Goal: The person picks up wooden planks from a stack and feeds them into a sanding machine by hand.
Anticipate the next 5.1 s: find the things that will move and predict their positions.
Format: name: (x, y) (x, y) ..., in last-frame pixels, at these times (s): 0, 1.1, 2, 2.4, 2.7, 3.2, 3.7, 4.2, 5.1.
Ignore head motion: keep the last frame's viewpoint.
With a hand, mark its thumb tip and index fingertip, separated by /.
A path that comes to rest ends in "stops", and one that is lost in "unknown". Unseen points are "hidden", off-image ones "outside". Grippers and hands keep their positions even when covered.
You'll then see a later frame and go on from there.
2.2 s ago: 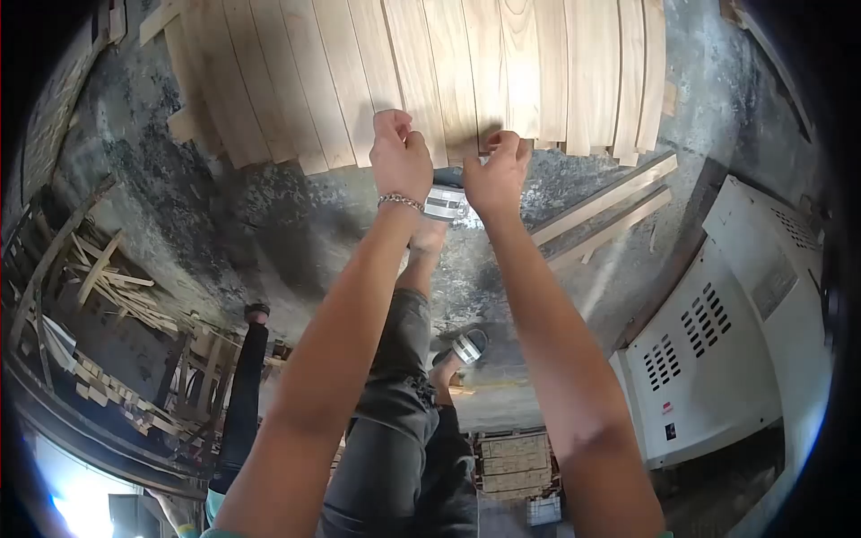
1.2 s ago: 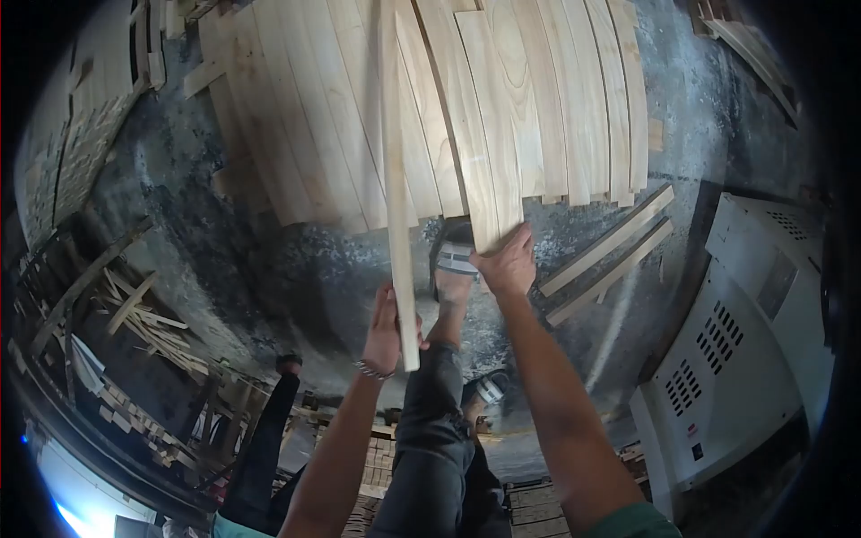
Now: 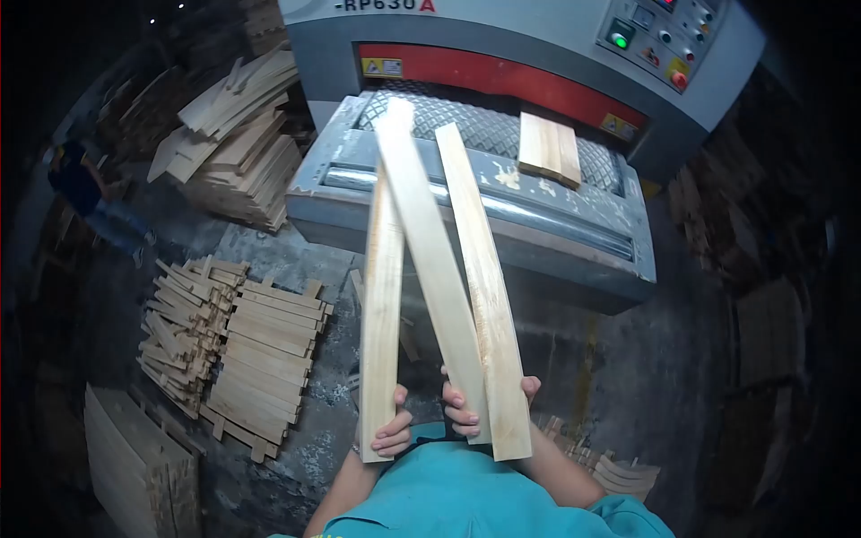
bundle of three pale wooden planks: (437, 269) (460, 269) (479, 266) (486, 266) (514, 266) (532, 239) (536, 232) (537, 217) (527, 181)
left hand: (378, 392)/(399, 400) (422, 353)/(472, 351) (395, 343)/(477, 344) (429, 340)/(496, 352) (457, 331)/(517, 352) (495, 295)/(535, 312) (499, 277)/(538, 304) (491, 287)/(524, 301) (342, 446)/(339, 450)
right hand: (537, 382)/(447, 373) (504, 349)/(507, 328) (559, 346)/(533, 309) (586, 363)/(553, 328) (587, 346)/(579, 318) (580, 283)/(578, 264) (584, 261)/(579, 251) (569, 288)/(577, 271) (512, 450)/(515, 450)

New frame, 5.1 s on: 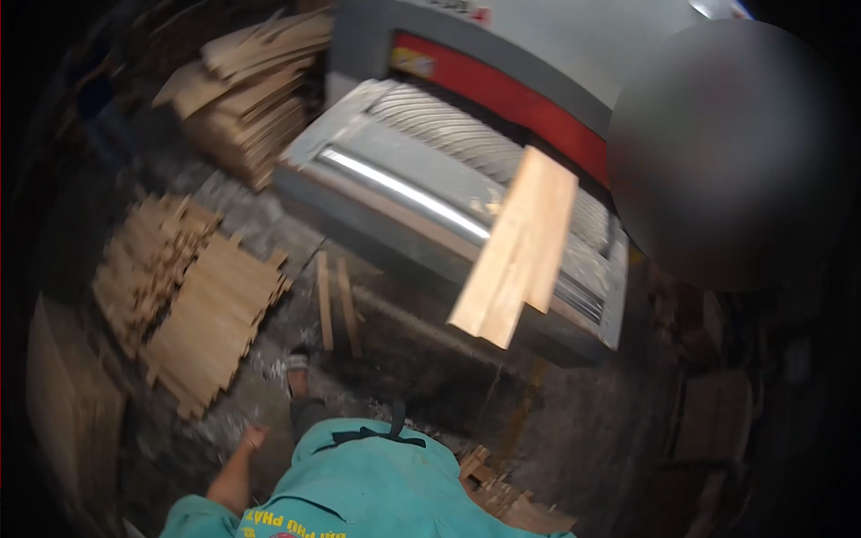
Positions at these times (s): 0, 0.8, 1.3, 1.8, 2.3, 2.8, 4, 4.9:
bundle of three pale wooden planks: hidden (204, 294) (217, 289) (219, 291) (185, 273) (143, 242) (476, 423) (573, 448)
left hand: (268, 427)/(264, 430) (244, 415)/(250, 422) (248, 312)/(244, 320) (265, 335)/(274, 342) (211, 340)/(218, 337) (185, 343)/(184, 339) (376, 464)/(384, 427) (481, 466)/(471, 408)
right hand: (434, 472)/(437, 472) (333, 341)/(334, 338) (262, 310)/(263, 305) (267, 314)/(272, 306) (233, 321)/(243, 301) (230, 300)/(237, 317) (473, 478)/(449, 450) (480, 494)/(523, 456)

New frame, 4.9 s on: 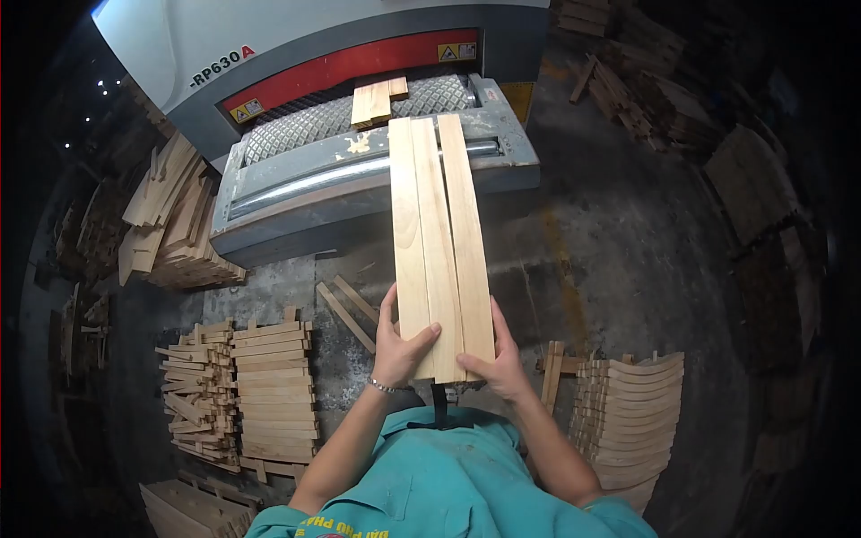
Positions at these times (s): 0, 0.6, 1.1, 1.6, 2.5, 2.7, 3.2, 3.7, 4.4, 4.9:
bundle of three pale wooden planks: (437, 242) (388, 207) (374, 187) (377, 176) (371, 158) (371, 156) (371, 149) (358, 125) (370, 125) (377, 130)
left hand: (439, 327)/(405, 286) (379, 280)/(354, 251) (352, 279)/(343, 242) (346, 255)/(347, 231) (342, 224)/(345, 206) (341, 220)/(337, 202) (342, 211)/(348, 229) (335, 220)/(356, 229) (335, 287)/(343, 291) (381, 358)/(377, 354)
right hand: (460, 355)/(489, 300) (417, 303)/(440, 253) (401, 278)/(427, 238) (416, 253)/(428, 228) (407, 219)/(419, 200) (403, 212)/(416, 194) (399, 199)/(417, 189) (331, 224)/(350, 183) (339, 217)/(354, 176) (346, 205)/(366, 172)

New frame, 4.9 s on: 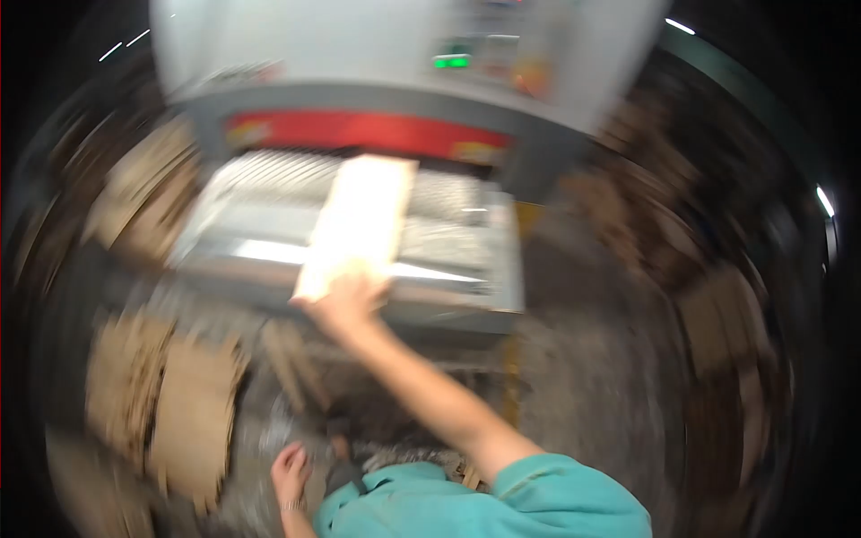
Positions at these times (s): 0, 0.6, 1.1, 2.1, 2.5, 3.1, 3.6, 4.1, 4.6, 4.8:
bundle of three pale wooden planks: (361, 226) (365, 201) (364, 194) hidden hidden hidden hidden hidden hidden hidden
bundle of three pale wooden planks: hidden (201, 364) (201, 364) (201, 364) (205, 363) (200, 360) (202, 362) (201, 364) (175, 393) (159, 396)
left hand: (302, 453)/(299, 446) outside outside (207, 441)/(211, 445) (220, 382)/(221, 390) (217, 371)/(221, 382) (217, 378)/(219, 382) (208, 388)/(214, 393) (172, 431)/(167, 423) (161, 460)/(158, 453)
right hand: (303, 301)/(335, 269) (297, 276)/(322, 245) (298, 263)/(322, 247) (222, 375)/(226, 371) (218, 368)/(214, 351) (214, 366)/(214, 353) (214, 365)/(216, 354) (216, 372)/(215, 353) (201, 386)/(205, 379) (186, 393)/(192, 411)

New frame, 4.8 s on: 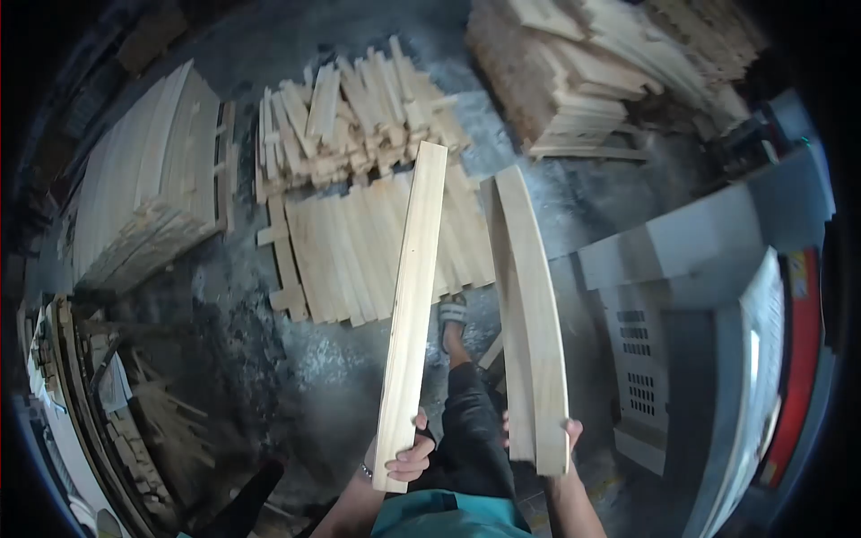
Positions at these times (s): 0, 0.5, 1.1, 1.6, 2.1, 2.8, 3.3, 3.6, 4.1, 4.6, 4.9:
bundle of three pale wooden planks: (491, 316) (702, 484) (718, 513) (734, 494) (749, 482) (746, 470) (741, 464) (744, 461) (766, 446) stops
bundle of three pale wooden planks: (312, 260) (312, 260) (312, 260) (312, 260) (312, 260) (312, 260) (312, 260) (312, 260) (312, 260) (312, 260) (312, 278)
left hand: (398, 417)/(421, 426) outside (689, 519)/(672, 537) outside/(710, 502) (668, 484)/(663, 476) (338, 418)/(340, 421) (354, 474)/(359, 465) (323, 506)/(325, 498) (283, 469)/(285, 465) (308, 317)/(309, 328) (307, 299)/(307, 312)
right hand: (573, 420)/(516, 398) outside outside outside (690, 536)/outside (706, 516)/(719, 521) (706, 512)/(720, 509) (715, 506)/(725, 504) (481, 443)/(480, 432) (329, 319)/(333, 327) (332, 303)/(336, 316)

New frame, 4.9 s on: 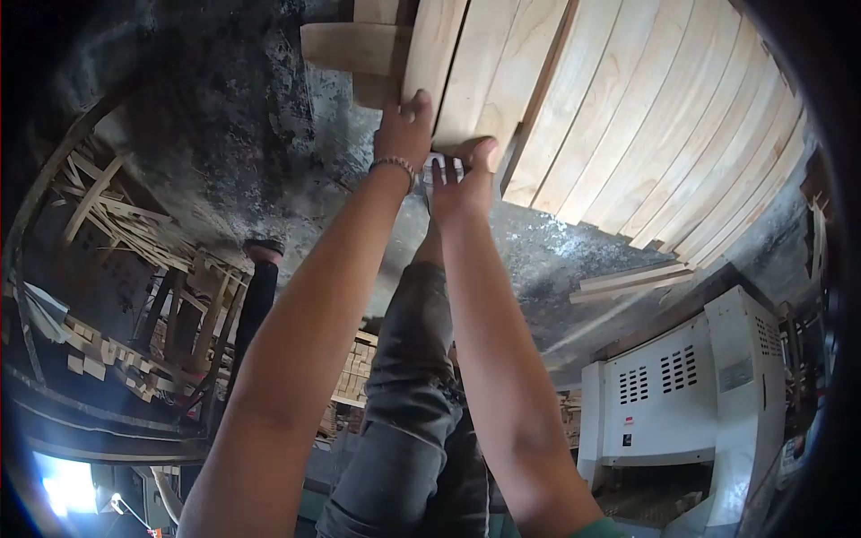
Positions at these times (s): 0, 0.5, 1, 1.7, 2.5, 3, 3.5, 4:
bundle of three pale wooden planks: (474, 47) outside (650, 433) outside outside (551, 532) (570, 535) (569, 531)
left hand: (424, 88)/(403, 99) (275, 93)/(281, 92) (462, 515)/(437, 496) outside outside outside outside outside
right hand: (493, 138)/(475, 145) (436, 99)/(542, 63) outside/(643, 488) outside outside outside outside outside

